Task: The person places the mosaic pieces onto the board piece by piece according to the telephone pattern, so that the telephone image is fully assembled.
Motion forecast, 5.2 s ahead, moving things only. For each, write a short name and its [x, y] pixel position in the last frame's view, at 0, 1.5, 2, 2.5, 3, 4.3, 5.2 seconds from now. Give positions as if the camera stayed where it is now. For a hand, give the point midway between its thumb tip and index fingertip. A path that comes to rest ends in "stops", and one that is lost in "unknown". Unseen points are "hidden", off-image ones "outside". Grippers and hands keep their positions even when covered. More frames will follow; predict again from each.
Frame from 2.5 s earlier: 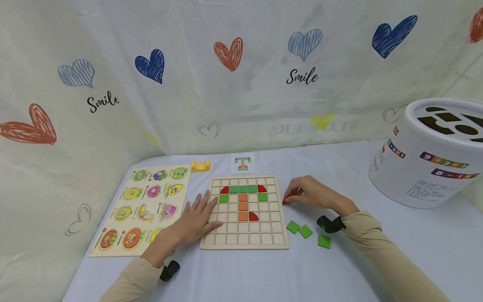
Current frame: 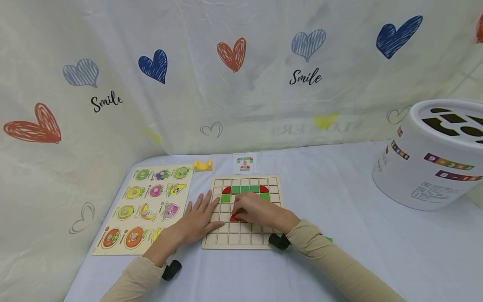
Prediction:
green square mosaic tile: hidden [296, 227] [297, 229] [292, 230] [248, 229] [234, 228] [234, 228]
right hand: [241, 219] [299, 233] [303, 235] [297, 233] [254, 229] [237, 228] [239, 230]

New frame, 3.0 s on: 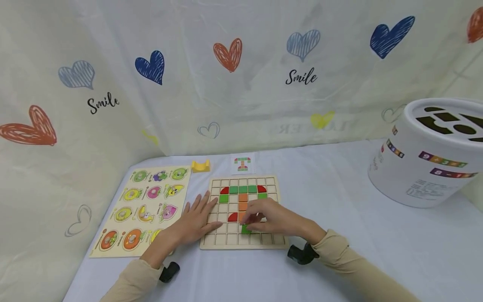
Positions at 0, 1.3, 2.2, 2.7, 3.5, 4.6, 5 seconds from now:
green square mosaic tile: [246, 229] [232, 228] stops
green square mosaic tile: [309, 233] [309, 233] [309, 233] [309, 233] [309, 231] [296, 228] [263, 224]
right hand: [252, 229] [235, 228] [237, 230] [270, 232] [311, 237] [301, 233] [269, 227]

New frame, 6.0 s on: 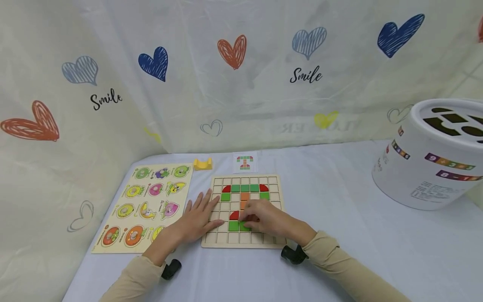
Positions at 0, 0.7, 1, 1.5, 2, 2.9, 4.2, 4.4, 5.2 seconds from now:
green square mosaic tile: [326, 241] [326, 241] [326, 241] [326, 241] [326, 241] [326, 244] [256, 225] stops
right hand: [248, 227] [247, 228] [249, 228] [268, 235] [318, 246] [330, 249] [261, 224] [260, 224] [258, 226]

